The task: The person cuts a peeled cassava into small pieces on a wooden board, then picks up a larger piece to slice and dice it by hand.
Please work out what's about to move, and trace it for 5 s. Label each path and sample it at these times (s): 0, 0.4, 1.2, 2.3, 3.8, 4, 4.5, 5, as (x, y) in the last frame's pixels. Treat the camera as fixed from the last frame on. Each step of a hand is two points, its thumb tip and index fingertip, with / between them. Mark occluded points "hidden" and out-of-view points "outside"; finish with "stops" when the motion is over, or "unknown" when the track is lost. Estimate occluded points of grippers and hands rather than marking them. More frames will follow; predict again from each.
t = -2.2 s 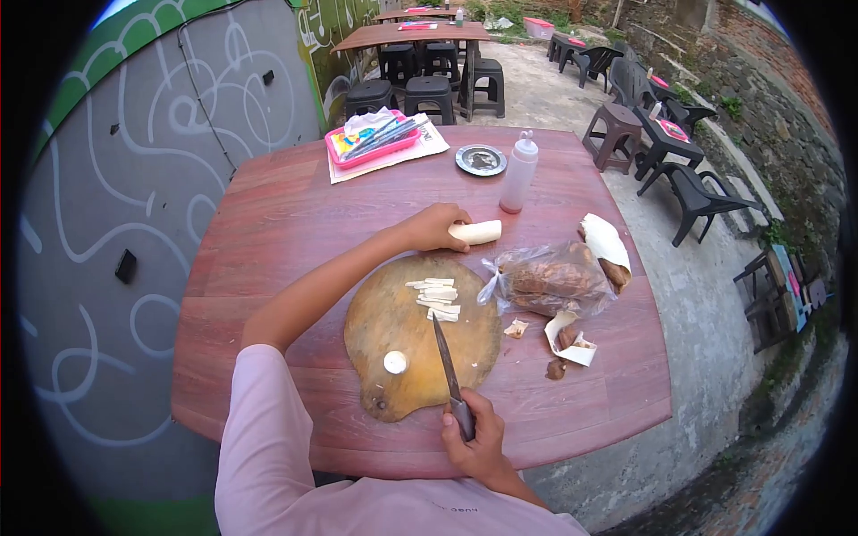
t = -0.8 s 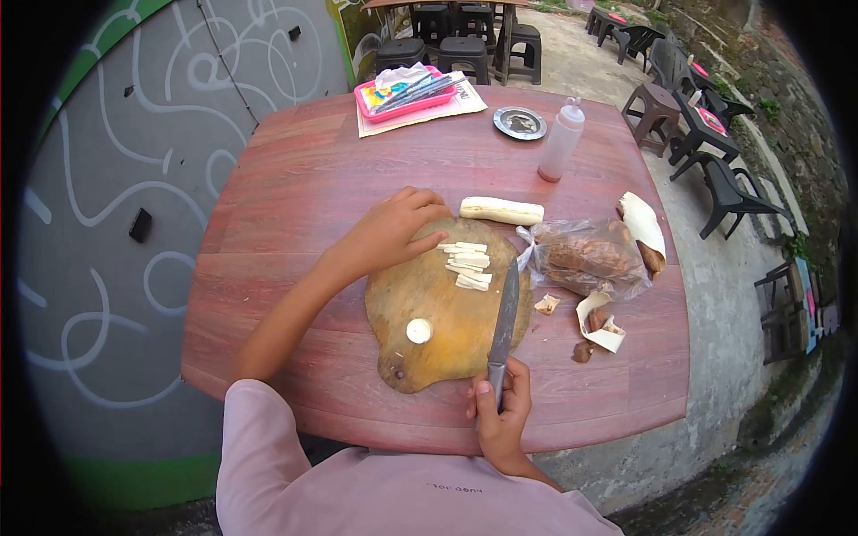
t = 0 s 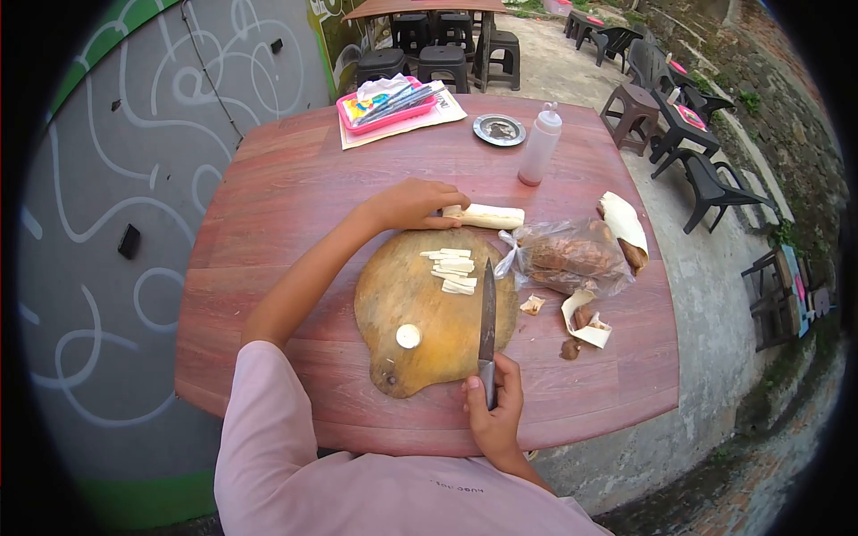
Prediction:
kitchen knife: (487, 335) (484, 335) (480, 336) (419, 358) (425, 357) (427, 357) (424, 362) (422, 355)
short peeled cassava chunk: (408, 336) (408, 336) (408, 336) (409, 334) (393, 349) stops
left hand: (459, 227)/(463, 210) (452, 225)/(459, 214) (390, 325)/(389, 314) (405, 351)/(401, 342) (465, 267)/(469, 259) (465, 270)/(468, 261) (460, 279)/(469, 264) (455, 262)/(462, 255)
right hand: (470, 379)/(482, 356) (468, 378)/(479, 357) (460, 379)/(473, 357) (427, 402)/(429, 365) (425, 402)/(420, 375) (422, 403)/(418, 375) (418, 395)/(420, 368) (420, 382)/(428, 364)

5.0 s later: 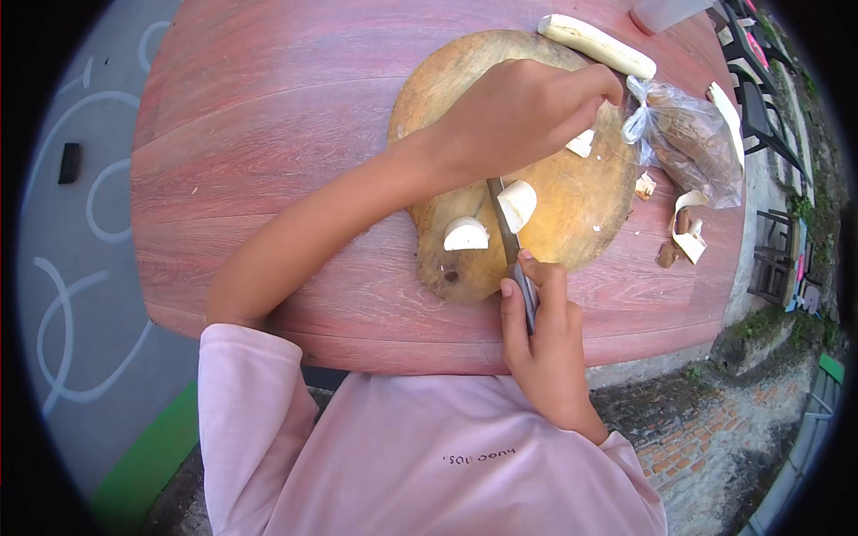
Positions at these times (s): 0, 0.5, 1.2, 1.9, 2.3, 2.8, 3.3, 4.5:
kitchen knife: (509, 244) (552, 253) (490, 269) (480, 259) (487, 251) (496, 254) (486, 249) (482, 272)
short peeled cassava chunk: (465, 236) (465, 236) (443, 231) (444, 232) (444, 234) (452, 237) (456, 238) (460, 244)
left hand: (596, 106)/(612, 100) (602, 52)/(610, 30) (451, 246)/(446, 223) (450, 239)/(443, 229) (436, 224)/(429, 229) (447, 230)/(436, 237) (451, 234)/(436, 236) (448, 246)/(431, 249)
right hand: (506, 289)/(519, 259) (548, 324)/(564, 292) (500, 331)/(504, 289) (492, 330)/(496, 281) (492, 332)/(497, 286) (505, 329)/(510, 284) (499, 329)/(504, 285) (499, 343)/(503, 298)

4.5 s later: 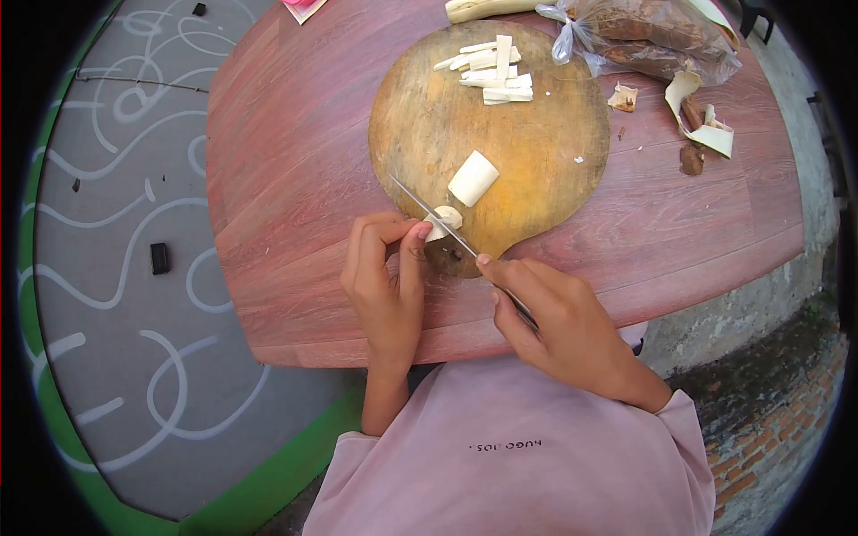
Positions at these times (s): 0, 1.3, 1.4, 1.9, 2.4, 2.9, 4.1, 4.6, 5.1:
kitchen knife: (459, 239) (465, 223) (467, 223) (487, 186) (543, 151) (532, 152) (716, 263) (705, 200) (654, 203)
short peeled cassava chunk: (442, 222) (440, 219) (442, 218) (438, 238) (421, 148) hidden hidden hidden hidden
half-round cassava piece: (473, 178) (473, 178) (473, 178) (473, 178) (473, 178) (473, 178) (473, 178) (473, 178) (469, 113)
thin cassava sliver: hidden hidden hidden (469, 180) (505, 139) (495, 145) (706, 178) stops
left hand: (423, 226)/(410, 233) (418, 215)/(409, 223) (426, 221)/(413, 222) (438, 254)/(440, 247) (429, 172)/(426, 164) (549, 145)/(532, 44) unknown
right hand: (503, 303)/(487, 256) (497, 285)/(485, 240) (499, 278)/(486, 238) (535, 255)/(512, 222) (566, 226)/(561, 194) (556, 230)/(547, 194) (669, 295)/(704, 294) (690, 236)/(711, 212) (656, 251)/(671, 221)

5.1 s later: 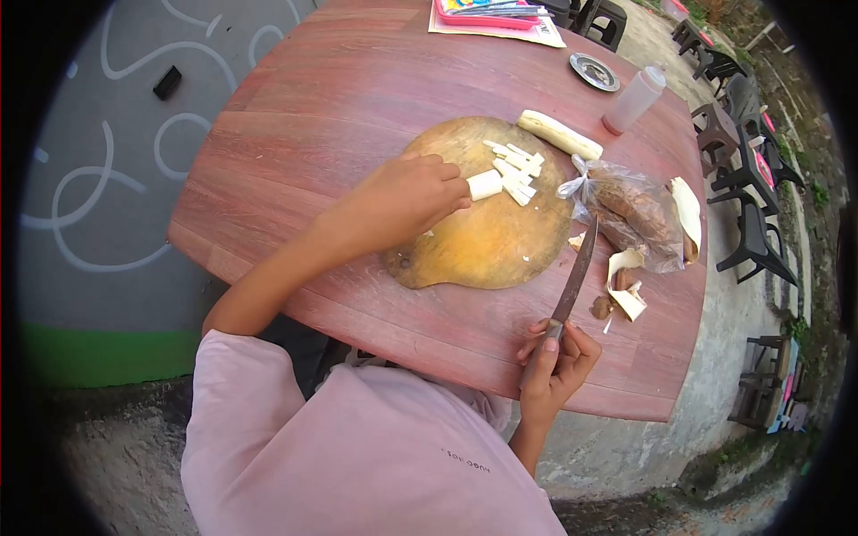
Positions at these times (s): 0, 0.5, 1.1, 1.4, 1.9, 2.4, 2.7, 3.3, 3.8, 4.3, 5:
kitchen knife: (563, 308) (553, 309) (588, 328) (574, 329) (566, 324) (568, 314) (577, 312) (571, 311) (564, 309) (490, 273) (495, 263)
short peeled cassava chunk: hidden (425, 185) (425, 185) (425, 185) (427, 186) (428, 187) (426, 194) (440, 216) (442, 217) (442, 218) (439, 202)
left hand: (452, 219)/(457, 193) (431, 229)/(422, 221) (563, 302)/(563, 291) (505, 256)/(509, 230) (481, 196)/(472, 167) (427, 201)/(432, 176) (419, 207)/(428, 176) (437, 234)/(443, 191) (430, 225)/(433, 210) (429, 237)/(433, 214) (428, 189)/(418, 190)
right hand: (547, 340)/(568, 325) (537, 341)/(555, 325) (577, 354)/(588, 339) (570, 355)/(581, 337) (564, 353)/(575, 334) (566, 339)/(578, 322) (574, 334)/(586, 321) (568, 332)/(580, 320) (555, 331)/(570, 316) (487, 311)/(499, 289) (489, 301)/(501, 279)

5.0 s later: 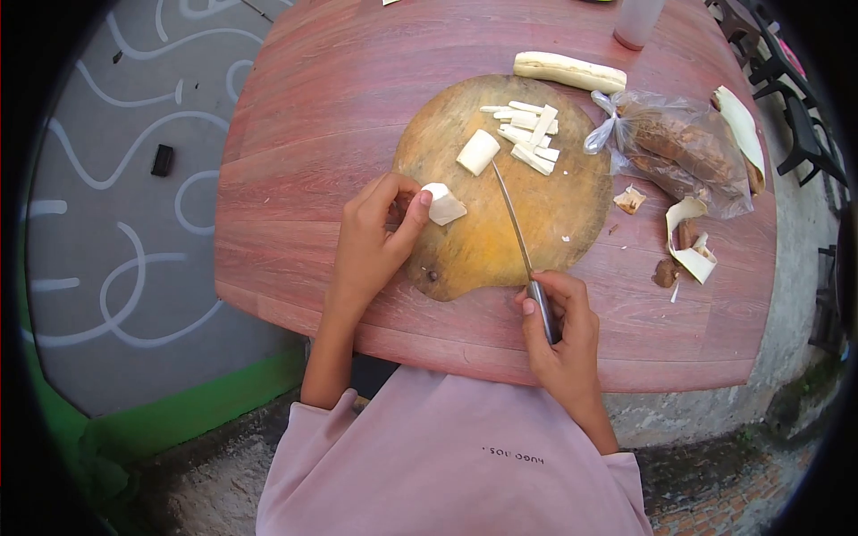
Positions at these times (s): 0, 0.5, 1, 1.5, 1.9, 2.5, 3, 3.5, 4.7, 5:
kitchen knife: (526, 257) (520, 262) (523, 263) (513, 264) (492, 270) (483, 263) (474, 250) (473, 242) (476, 247) (456, 253)
short peeled cassava chunk: (442, 204) (452, 215) (437, 221) (464, 226) (459, 222) (460, 221) (463, 220) (460, 222) (458, 230) (458, 230)
left hand: (424, 195)/(416, 198) (439, 216)/(443, 195) (429, 245)/(434, 198) (475, 252)/(454, 209) (460, 234)/(453, 210) (462, 232)/(453, 210) (458, 229)/(453, 213) (459, 230)/(452, 215) (530, 126)/(533, 94) (501, 131)/(504, 105)
right hand: (527, 303)/(537, 276) (523, 308)/(532, 280) (526, 308)/(533, 280) (520, 316)/(523, 287) (501, 321)/(497, 287) (488, 326)/(487, 283) (482, 324)/(482, 281) (475, 308)/(476, 267) (475, 311)/(477, 270) (462, 308)/(464, 271)

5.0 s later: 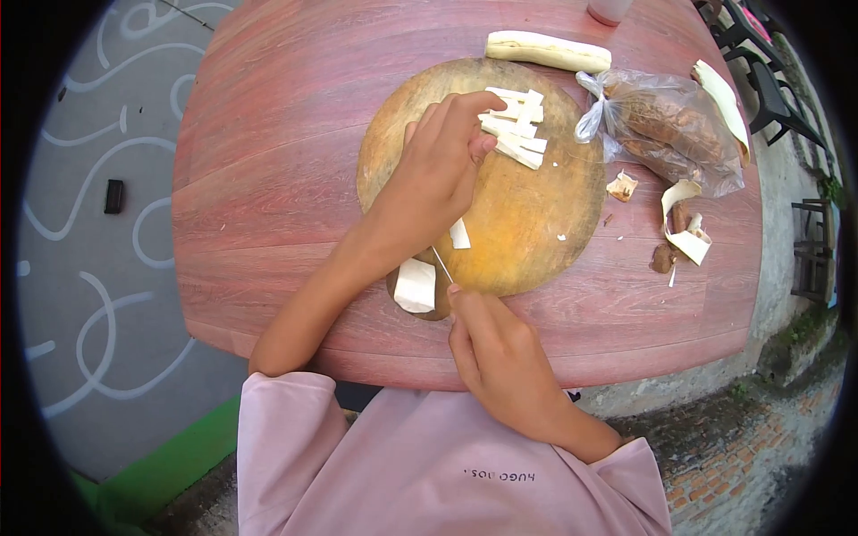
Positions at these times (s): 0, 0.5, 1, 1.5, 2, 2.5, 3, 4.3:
kitchen knife: (444, 268) (450, 270) (490, 305) (535, 274) (477, 287) (692, 314) (451, 297) (453, 321)
short peeled cassava chunk: (416, 285) (416, 285) (345, 325) (370, 240) (304, 244) (337, 218) (473, 258) (470, 291)
small flat cassava slice: (460, 234) (460, 234) (460, 234) (460, 234) (455, 230) (657, 246) stops
left hand: (485, 124)/(487, 93) (351, 130)/(358, 116) (368, 319)/(341, 291) (328, 211)/(388, 193) (273, 225)/(304, 186) (295, 222)/(344, 182) (390, 236)/(479, 198) (391, 222)/(467, 258)
right hand: (458, 328)/(455, 288) (469, 314)/(470, 288) (514, 345)/(517, 319) (551, 322)/(558, 299) (496, 326)/(497, 303) (680, 328)/(692, 313) (486, 362)/(479, 337) (491, 374)/(480, 357)

